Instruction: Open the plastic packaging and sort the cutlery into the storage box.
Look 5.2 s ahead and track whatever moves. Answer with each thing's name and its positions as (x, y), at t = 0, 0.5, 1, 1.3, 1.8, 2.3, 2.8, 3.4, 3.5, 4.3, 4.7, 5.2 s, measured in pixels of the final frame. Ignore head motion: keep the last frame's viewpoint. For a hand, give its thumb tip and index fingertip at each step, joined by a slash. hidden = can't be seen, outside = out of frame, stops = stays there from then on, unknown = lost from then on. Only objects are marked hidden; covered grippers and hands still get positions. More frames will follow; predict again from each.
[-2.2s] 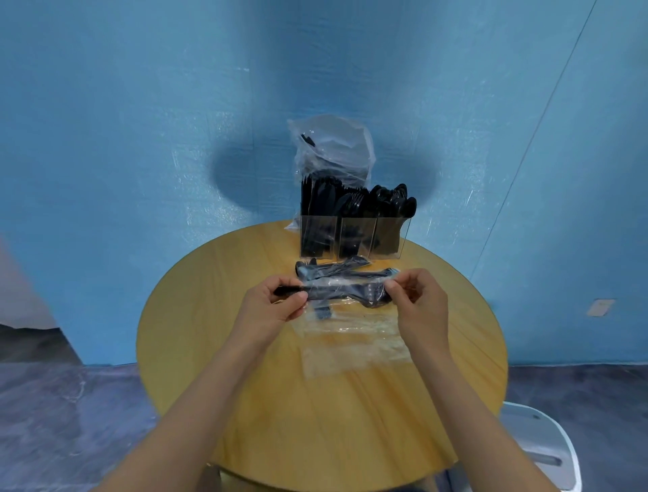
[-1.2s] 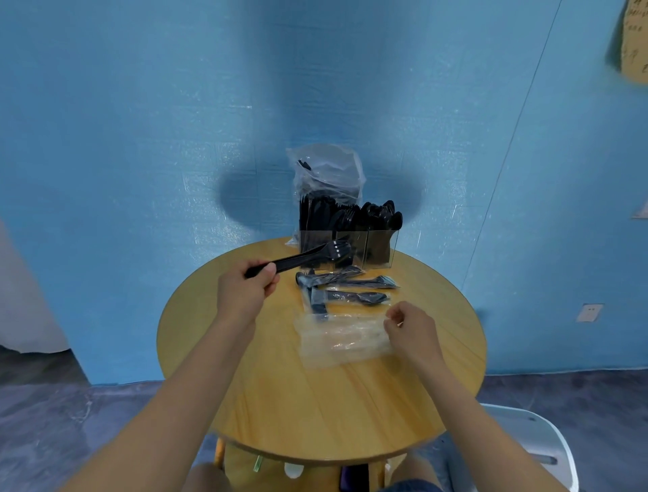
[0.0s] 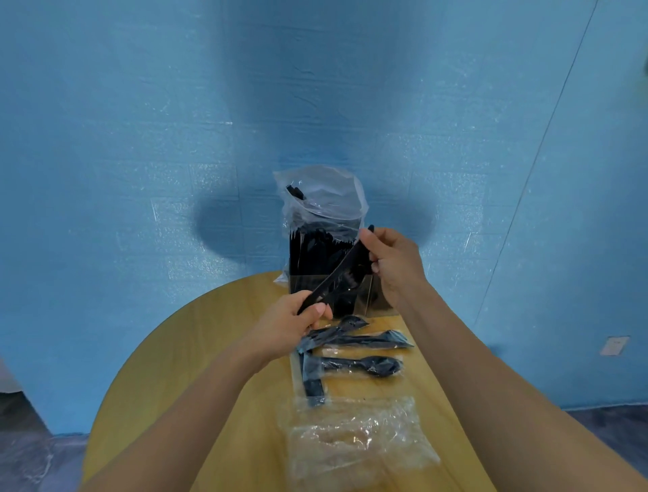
black plastic knife: (337, 272) (342, 238) (326, 238) (327, 242) hidden hidden hidden hidden hidden hidden hidden hidden
black plastic fork: (332, 280) (278, 281) (286, 276) (288, 276) (322, 273) (384, 238) (355, 265) hidden hidden hidden hidden hidden
black plastic spoon: (332, 280) (278, 281) (275, 271) (278, 273) (311, 268) (327, 269) (326, 267) (384, 269) (402, 263) (397, 254) (398, 260) hidden
left hand: (322, 301)/(332, 314) (269, 294)/(282, 301) (277, 289)/(284, 283) (281, 289)/(287, 289) (313, 283)/(318, 288) (319, 283)/(331, 292) (317, 283)/(329, 293) (368, 284)/(382, 291) (374, 282)/(381, 280) (377, 291)/(386, 263) (378, 294)/(386, 264) (347, 335)/(352, 320)
right hand: (359, 230)/(363, 241) (358, 213)/(357, 220) (331, 214)/(339, 211) (332, 223)/(333, 220) (331, 255)/(334, 248) (396, 225)/(404, 211) (351, 265)/(354, 247) (401, 252)/(399, 246) (425, 244)/(423, 238) (401, 244)/(399, 243) (407, 258)/(404, 251) (354, 351)/(354, 341)

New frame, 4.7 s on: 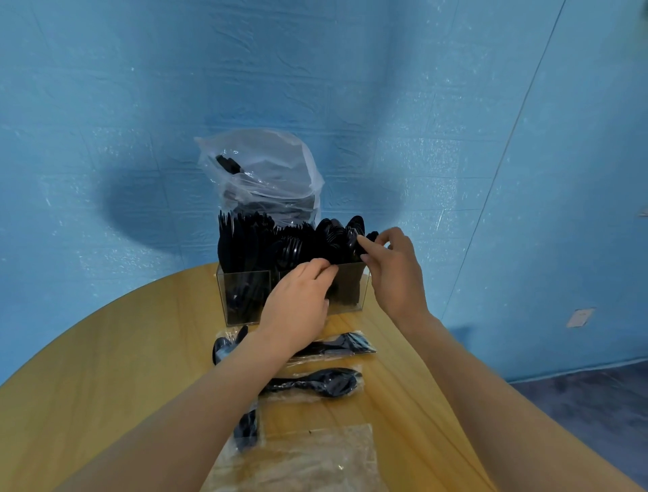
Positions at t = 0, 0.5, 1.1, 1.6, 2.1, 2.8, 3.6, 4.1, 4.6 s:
black plastic knife: (310, 383) (310, 383) (287, 360) (274, 360) (281, 361) (291, 356) (289, 358) (276, 359) (231, 375)
black plastic fork: (310, 383) (310, 383) (287, 360) (274, 360) (281, 361) (291, 356) (289, 358) (276, 359) (231, 375)
black plastic spoon: (313, 383) (313, 383) (289, 360) (277, 363) (283, 365) (293, 359) (292, 360) (280, 360) (238, 374)
clear plastic wrapper: (310, 384) (310, 384) (287, 359) (275, 359) (279, 360) (290, 355) (293, 355) (292, 354) (305, 358)
left hand: (331, 290)/(341, 253) (289, 348)/(297, 327) (263, 380)/(256, 346) (225, 363)/(222, 361) (203, 348)/(200, 350) (214, 358)/(222, 349) (236, 365)/(238, 359) (237, 369)/(239, 358) (189, 385)/(186, 378)
right hand: (366, 245)/(364, 236) (298, 367)/(301, 352) (305, 359)/(299, 345) (296, 359)/(300, 333) (310, 366)/(312, 363) (322, 360)/(324, 362) (317, 359)/(317, 349) (332, 346)/(332, 348) (368, 339)/(364, 346)

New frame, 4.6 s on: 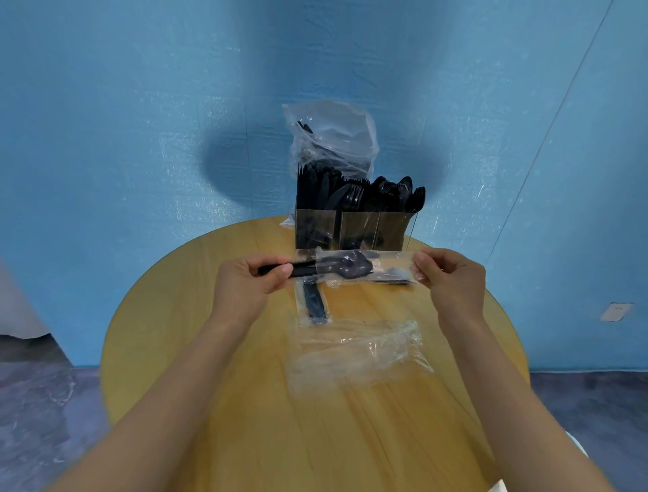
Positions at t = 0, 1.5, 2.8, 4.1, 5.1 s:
black plastic knife: (315, 267) (344, 228) (339, 167) hidden hidden
black plastic fork: (315, 267) (335, 253) (286, 200) (368, 193) (395, 172)
black plastic spoon: (320, 267) (335, 255) (294, 207) (342, 208) (338, 201)
clear plastic wrapper: (367, 267) (338, 342) stops
left hand: (289, 266)/(291, 258) (344, 240)/(349, 252) (284, 211)/(293, 215) (323, 214)/(338, 227) (322, 205)/(334, 215)
right hand: (417, 253)/(415, 252) (363, 198)/(361, 213) (355, 150)/(347, 155) (405, 158)/(405, 172) (402, 161)/(402, 151)

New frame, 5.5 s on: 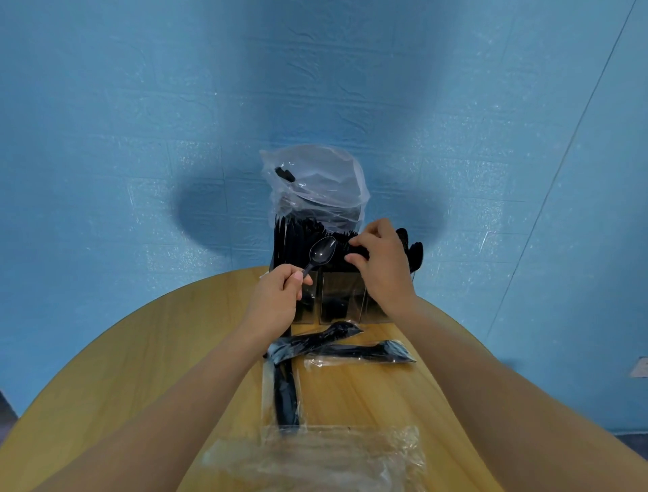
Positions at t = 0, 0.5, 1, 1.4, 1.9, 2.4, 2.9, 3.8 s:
black plastic spoon: (314, 262) (375, 264) (430, 249) (424, 247) (400, 256) hidden hidden hidden
black plastic knife: (286, 385) (286, 385) (286, 385) (286, 385) (286, 385) (286, 385) (281, 374) (254, 335)
black plastic fork: (286, 385) (286, 385) (286, 385) (286, 385) (286, 385) (286, 385) (281, 374) (254, 341)
black plastic spoon: (283, 385) (283, 385) (283, 385) (283, 385) (283, 385) (283, 385) (279, 373) (249, 341)
clear plastic wrapper: (285, 387) (285, 387) (285, 387) (285, 387) (285, 387) (285, 387) (278, 375) (250, 338)
left hand: (294, 267)/(310, 278) (356, 267)/(373, 283) (382, 282)/(386, 259) (377, 293)/(389, 258) (376, 296)/(391, 259) (303, 330)/(310, 309) (254, 369)/(260, 349) (239, 334)/(241, 320)
right hand: (347, 252)/(352, 239) (399, 248)/(391, 234) (465, 217)/(477, 227) (427, 220)/(448, 220) (408, 254)/(407, 244) (321, 324)/(323, 312) (267, 387)/(296, 377) (265, 365)/(261, 357)

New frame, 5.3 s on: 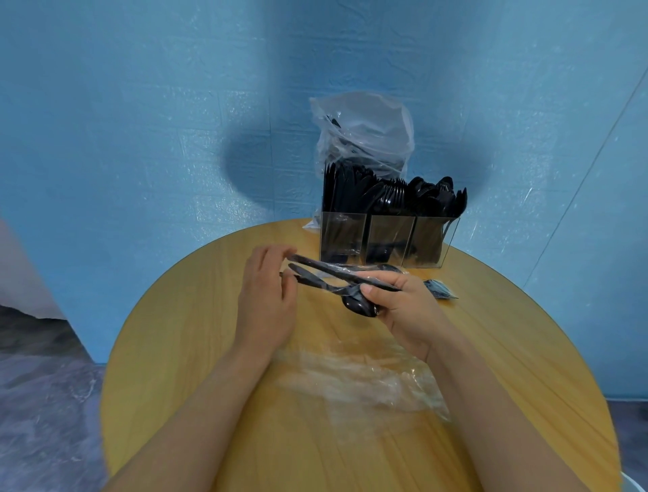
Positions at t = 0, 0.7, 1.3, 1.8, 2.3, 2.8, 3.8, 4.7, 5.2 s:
black plastic knife: (342, 273) (338, 285) (327, 280) (332, 274) (331, 275) (331, 292) (369, 274) (412, 171) (371, 174)
black plastic fork: (339, 282) (334, 289) (327, 281) (332, 275) (331, 275) (331, 292) (369, 274) (354, 228) (319, 202)
black plastic spoon: (337, 290) (334, 296) (332, 285) (337, 277) (336, 277) (333, 292) (367, 274) (353, 230) (319, 204)
clear plastic wrapper: (339, 283) (336, 290) (340, 281) (348, 273) (351, 271) (374, 279) (377, 363) stops
left hand: (285, 269)/(297, 246) (284, 262)/(291, 255) (285, 266)/(289, 269) (291, 262)/(296, 265) (286, 262)/(291, 268) (279, 276)/(288, 284) (310, 252)/(317, 260) (328, 241)/(339, 250) (304, 223)/(315, 229)
right hand: (360, 292)/(348, 277) (358, 299)/(345, 289) (387, 270)/(374, 262) (395, 265)/(400, 264) (399, 259)/(395, 259) (456, 271)/(453, 276) (443, 235)/(423, 259) (447, 143)/(449, 154) (376, 159)/(378, 149)

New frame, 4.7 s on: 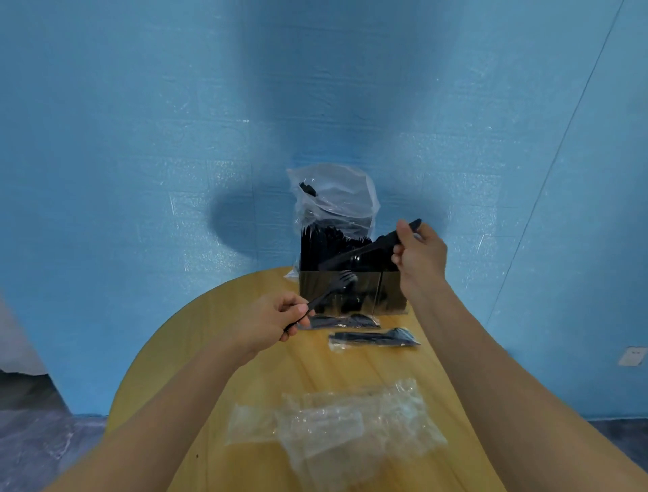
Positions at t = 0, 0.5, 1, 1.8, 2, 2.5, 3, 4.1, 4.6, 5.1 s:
black plastic knife: (371, 246) (340, 242) hidden hidden hidden hidden hidden hidden hidden hidden
black plastic fork: (324, 296) (296, 269) (315, 265) (381, 249) (397, 238) (377, 250) hidden hidden hidden hidden
black plastic spoon: (324, 296) (296, 269) (315, 265) (341, 261) (336, 263) (340, 263) (371, 262) (409, 261) hidden hidden
wrapped black cutlery set: (375, 339) (375, 339) (375, 339) (375, 339) (375, 339) (375, 339) (375, 339) (375, 339) (372, 339) (362, 325)
left hand: (303, 305)/(312, 314) (283, 286)/(293, 290) (304, 281)/(311, 283) (330, 278)/(336, 281) (324, 282)/(332, 285) (326, 282)/(333, 285) (355, 277)/(361, 282) (378, 290)/(393, 263) (367, 310)/(379, 282) (339, 336)/(346, 311)
right hand: (398, 221)/(399, 231) (344, 227)/(345, 218) (345, 234)/(339, 237) (399, 240)/(405, 238) (410, 227)/(421, 213) (375, 247)/(378, 231) (387, 246)/(385, 238) (407, 261)/(411, 256) (389, 310)/(388, 303) (380, 331)/(384, 328)

